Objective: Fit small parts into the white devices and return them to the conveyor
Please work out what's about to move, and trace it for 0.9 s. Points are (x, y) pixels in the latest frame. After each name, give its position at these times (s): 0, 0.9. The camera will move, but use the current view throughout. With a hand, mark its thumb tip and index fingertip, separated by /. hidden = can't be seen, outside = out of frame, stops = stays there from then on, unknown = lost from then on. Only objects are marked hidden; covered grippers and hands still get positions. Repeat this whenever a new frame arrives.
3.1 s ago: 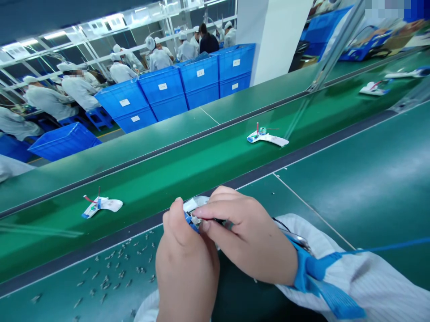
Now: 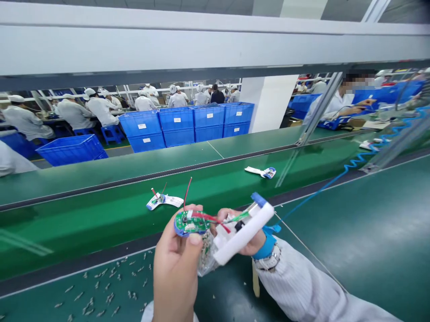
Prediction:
white device with blue trim and red wires: (234, 233) (218, 252)
left hand: (197, 222)/(192, 209) (217, 226)/(209, 217)

